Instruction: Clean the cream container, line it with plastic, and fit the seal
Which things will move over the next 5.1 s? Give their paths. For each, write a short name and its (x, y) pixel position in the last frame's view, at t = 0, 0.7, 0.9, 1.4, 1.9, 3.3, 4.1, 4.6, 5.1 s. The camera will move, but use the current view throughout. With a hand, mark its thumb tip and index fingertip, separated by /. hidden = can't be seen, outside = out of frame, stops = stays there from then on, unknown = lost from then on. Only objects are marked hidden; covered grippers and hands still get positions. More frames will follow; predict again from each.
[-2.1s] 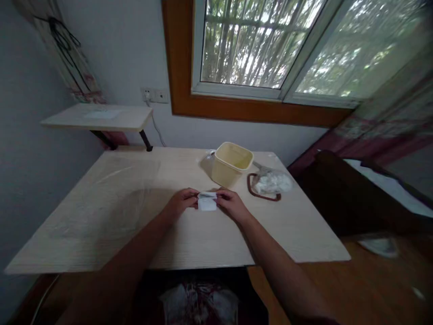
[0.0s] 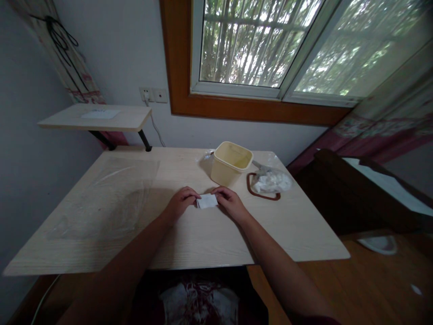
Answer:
cream plastic container: (231, 163) (231, 163) (231, 163) (231, 163) (231, 163) (232, 163) (201, 157) (198, 169) (200, 171)
folded white tissue: (207, 200) (204, 202) (204, 202) (206, 199) (208, 202) (216, 194) (215, 194) (216, 193) (208, 186)
left hand: (196, 198)/(200, 200) (200, 200)/(197, 194) (201, 200)/(197, 193) (204, 203)/(200, 195) (205, 206)/(199, 200) (218, 151)/(214, 153) (188, 164)/(182, 166) (185, 180)/(182, 182) (186, 184)/(183, 186)
right hand: (215, 196)/(212, 195) (209, 200)/(206, 192) (208, 200)/(206, 199) (210, 199)/(208, 195) (211, 199)/(209, 201) (220, 192)/(218, 192) (220, 191)/(218, 192) (221, 190)/(219, 191) (212, 192)/(207, 186)

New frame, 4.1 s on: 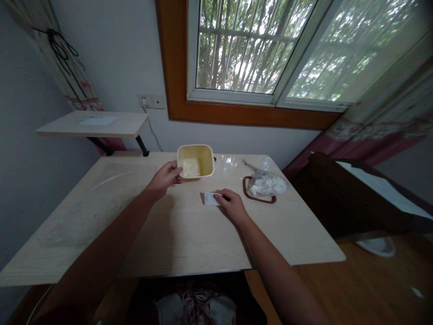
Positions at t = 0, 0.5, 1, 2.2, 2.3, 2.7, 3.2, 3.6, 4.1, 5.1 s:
cream plastic container: (196, 162) (194, 173) (195, 176) (195, 176) (196, 175) (195, 175) (196, 174) (195, 174) (196, 175) (189, 172)
folded white tissue: (211, 199) (211, 197) (204, 190) (199, 182) (200, 183) (182, 186) (197, 183) (186, 188) (184, 188) (188, 182)
left hand: (183, 169)/(178, 171) (181, 184)/(178, 187) (182, 188)/(179, 191) (183, 188)/(179, 190) (184, 188)/(180, 190) (184, 188)/(179, 191) (184, 188)/(179, 190) (183, 187)/(178, 189) (182, 188)/(177, 190) (177, 181)/(174, 184)
right hand: (216, 195)/(214, 196) (216, 194)/(214, 195) (208, 196)/(202, 190) (195, 196)/(199, 185) (196, 196)/(200, 186) (179, 203)/(184, 188) (191, 196)/(197, 186) (184, 207)/(187, 188) (190, 209)/(186, 191) (194, 195)/(189, 185)

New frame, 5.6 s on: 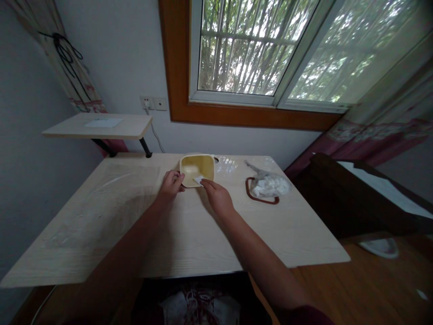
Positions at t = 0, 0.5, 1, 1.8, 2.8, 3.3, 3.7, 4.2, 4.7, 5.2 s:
left hand: (185, 175)/(181, 177) (188, 172)/(185, 177) (190, 174)/(187, 179) (191, 176)/(188, 181) stops
right hand: (208, 190)/(200, 182) (207, 185)/(202, 178) (199, 193)/(198, 179) (207, 191)/(206, 178) (199, 198)/(193, 180) (201, 195)/(196, 179) (206, 193)/(207, 177) (209, 192)/(206, 178) (208, 193)/(205, 178) (204, 194)/(200, 180)

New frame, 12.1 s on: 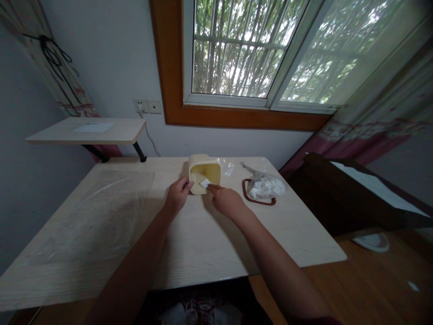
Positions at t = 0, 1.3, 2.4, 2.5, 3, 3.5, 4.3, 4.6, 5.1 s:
cream plastic container: (204, 173) (205, 174) (205, 172) (205, 171) (203, 172) (200, 174) (197, 178) stops
folded white tissue: (205, 183) (195, 190) (196, 188) (194, 188) (198, 184) (201, 185) (203, 187) (200, 185) (186, 190)
left hand: (192, 183)/(188, 189) (192, 184)/(189, 190) (194, 184)/(190, 190) (194, 184)/(190, 190) (193, 183)/(189, 188) (190, 181)/(186, 183) (187, 182)/(179, 187) (185, 180)/(177, 188) (184, 179)/(178, 187)
right hand: (216, 198)/(207, 188) (203, 194)/(198, 192) (201, 194)/(199, 189) (199, 196)/(196, 189) (204, 197)/(200, 186) (210, 193)/(203, 187) (211, 193)/(207, 188) (208, 201)/(202, 190) (193, 207)/(187, 190)

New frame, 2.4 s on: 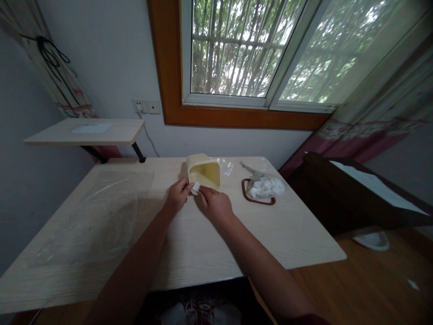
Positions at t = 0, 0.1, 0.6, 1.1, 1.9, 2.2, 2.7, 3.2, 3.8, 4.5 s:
cream plastic container: (204, 172) (204, 172) (202, 172) (199, 174) (196, 178) stops
folded white tissue: (196, 188) (194, 188) (197, 184) (200, 185) (202, 187) (199, 185) (185, 191) (192, 185) stops
left hand: (193, 184)/(189, 190) (193, 184)/(189, 190) (192, 184)/(188, 189) (189, 181)/(186, 184) (186, 183)/(178, 188) (184, 181)/(176, 188) stops
right hand: (200, 194)/(198, 189) (198, 196)/(195, 190) (203, 197)/(200, 186) (209, 193)/(203, 187) (210, 193)/(206, 188) (207, 201)/(201, 190) (193, 207)/(186, 191) (200, 204)/(195, 189) stops

